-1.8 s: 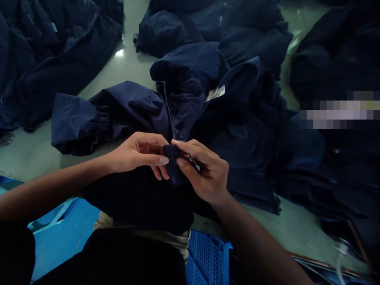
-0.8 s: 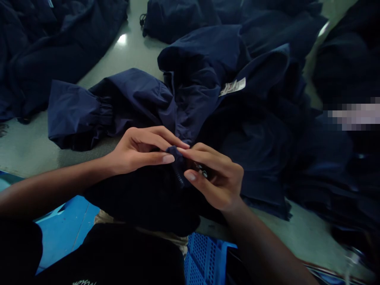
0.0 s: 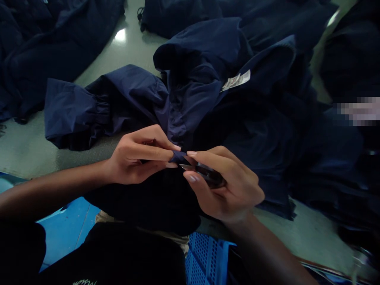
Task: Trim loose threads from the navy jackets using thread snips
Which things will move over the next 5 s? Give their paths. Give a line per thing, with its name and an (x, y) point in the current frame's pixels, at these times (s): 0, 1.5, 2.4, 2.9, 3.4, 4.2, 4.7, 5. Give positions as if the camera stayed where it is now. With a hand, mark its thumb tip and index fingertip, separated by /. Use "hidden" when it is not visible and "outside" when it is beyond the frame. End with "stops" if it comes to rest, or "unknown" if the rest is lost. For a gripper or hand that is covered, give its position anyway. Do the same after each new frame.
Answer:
navy jacket with white label: (196, 117) (198, 116) (198, 117) (199, 122) (197, 125) stops
black thread snips: (205, 172) (203, 173) (202, 173) (202, 174) (197, 176) (195, 176) (206, 172) (207, 173)
left hand: (172, 167)/(179, 164) (173, 170)/(181, 168) (175, 171)/(188, 167) (175, 170)/(174, 174) (172, 164)/(162, 175) (171, 162)/(164, 174) (175, 163)/(168, 175) (182, 173)/(178, 178)
right hand: (179, 171)/(186, 152) (180, 170)/(187, 156) (183, 166)/(187, 163) (181, 169)/(186, 163) (180, 168)/(186, 166) (178, 168)/(185, 168) (183, 170)/(189, 162) (178, 164)/(188, 168)

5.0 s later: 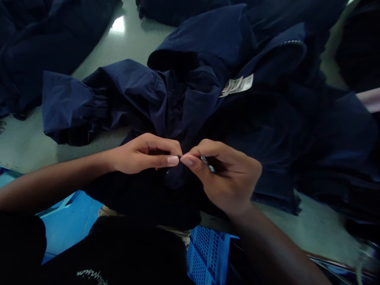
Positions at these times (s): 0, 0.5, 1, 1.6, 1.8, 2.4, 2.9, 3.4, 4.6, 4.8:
black thread snips: (208, 165) (225, 158) (209, 169) (216, 159) (213, 152) (201, 160) (199, 160) (198, 162) (200, 162) (205, 160)
left hand: (182, 165)/(179, 171) (181, 162)/(176, 173) (183, 173)/(180, 166) (180, 167)/(185, 166) (180, 162)/(180, 165) (174, 145)/(168, 158) (173, 147)/(166, 159) stops
right hand: (178, 157)/(189, 161) (195, 146)/(195, 158) (184, 158)/(181, 157) (194, 154)/(193, 159) (193, 151)/(193, 154) (182, 158)/(184, 150) (180, 161)/(182, 151) (180, 161)/(182, 152) (183, 158)/(185, 153) (184, 158)/(188, 151)

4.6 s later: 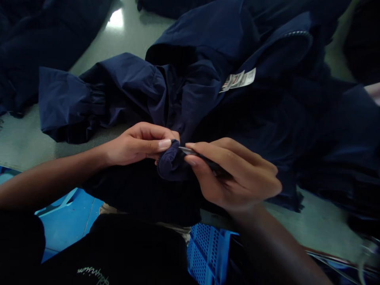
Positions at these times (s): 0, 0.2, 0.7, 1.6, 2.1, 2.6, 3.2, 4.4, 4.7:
navy jacket with white label: (199, 109) (198, 109) (198, 110) (198, 110) (198, 109) (198, 109) (198, 110) (198, 112) (187, 118)
black thread snips: (201, 158) (206, 156) (200, 159) (219, 142) (212, 151) (226, 141) (221, 154) (211, 151) (212, 130)
left hand: (174, 145)/(166, 158) (174, 144)/(165, 157) (174, 146)/(169, 159) (180, 149)/(174, 160) (179, 152)/(178, 161) (183, 151)/(179, 162) (182, 160)/(177, 165) (185, 159)/(176, 164) (173, 148)/(155, 143)
right hand: (184, 154)/(185, 149) (185, 154)/(188, 147) (182, 154)/(184, 150) (196, 137)/(192, 149) (187, 150)/(188, 146) (202, 136)/(198, 150) (191, 152)/(188, 159) (187, 151)/(186, 162) (194, 129)/(192, 141)

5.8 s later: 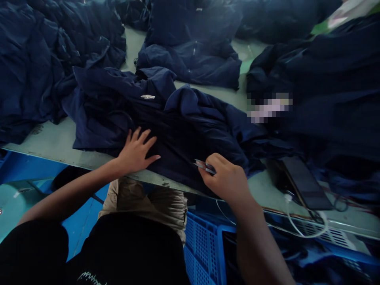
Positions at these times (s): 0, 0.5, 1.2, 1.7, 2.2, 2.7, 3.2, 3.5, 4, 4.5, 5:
navy jacket with white label: (163, 131) (156, 131) (156, 131) (155, 133) (156, 134) (156, 137) (158, 138) (158, 133) (169, 136) (163, 136) (162, 136)
black thread snips: (206, 167) (218, 191) (203, 209) (196, 216) (196, 192) (228, 166) (209, 127) (245, 118) (261, 142) (216, 126) (214, 177)
left hand: (158, 156)/(157, 139) (114, 154)/(118, 130) (175, 181)/(181, 171) (160, 179)/(166, 157) (162, 176)/(159, 165) (158, 169)/(157, 146) (172, 139)/(173, 128) (168, 142)/(169, 122) (165, 144)/(163, 123) (153, 154)/(151, 131) (169, 165)/(170, 145)
right hand: (201, 164)/(209, 170) (210, 183)/(209, 175) (202, 202)/(197, 188) (196, 211)/(187, 199) (191, 184)/(184, 173) (216, 158)/(219, 156) (197, 128)/(204, 128) (230, 118)/(238, 125) (243, 134)/(243, 133) (212, 126)/(212, 119) (195, 177)/(212, 157)

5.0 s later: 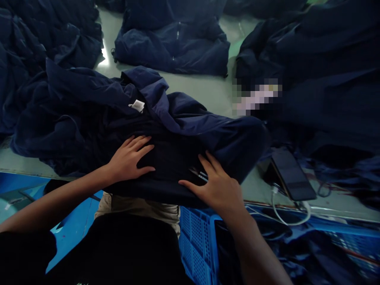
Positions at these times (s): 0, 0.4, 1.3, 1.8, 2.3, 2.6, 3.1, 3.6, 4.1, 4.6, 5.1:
navy jacket with white label: (145, 136) (148, 139) (148, 136) (161, 132) (163, 130) (163, 130) (163, 128) stops
black thread snips: (201, 175) (201, 186) (206, 144) (218, 134) (196, 148) (185, 153) (183, 149) (186, 141) (183, 143) stops
left hand: (154, 168)/(154, 146) (147, 183)/(148, 153) (163, 163)/(167, 139) (160, 166)/(165, 129) (164, 158)/(168, 149) (165, 158)/(169, 151) (164, 146)/(166, 146) (165, 144)/(166, 141) (166, 150)/(171, 149) (165, 151)/(167, 151) (164, 150)/(165, 150)
right hand: (181, 177)/(199, 153) (181, 190)/(198, 165) (198, 139)/(193, 133) (204, 129)/(206, 124) (190, 144)/(187, 142) (173, 158)/(174, 153) (171, 154)/(174, 153) (172, 150)/(177, 153) (168, 149)/(175, 153) stops

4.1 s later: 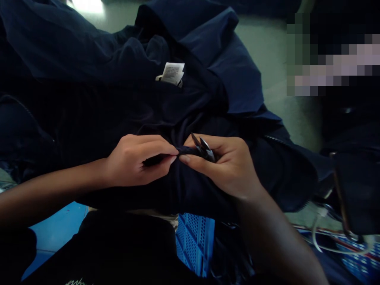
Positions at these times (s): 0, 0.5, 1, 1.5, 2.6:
left hand: (173, 156)/(180, 156) (169, 156)/(174, 157) (169, 154)/(170, 156) (171, 156)/(176, 155) (165, 157)/(170, 159)
right hand: (176, 157)/(187, 163) (172, 158)/(186, 164) (174, 157)/(185, 162) (171, 158)/(184, 161) (175, 152)/(180, 151)

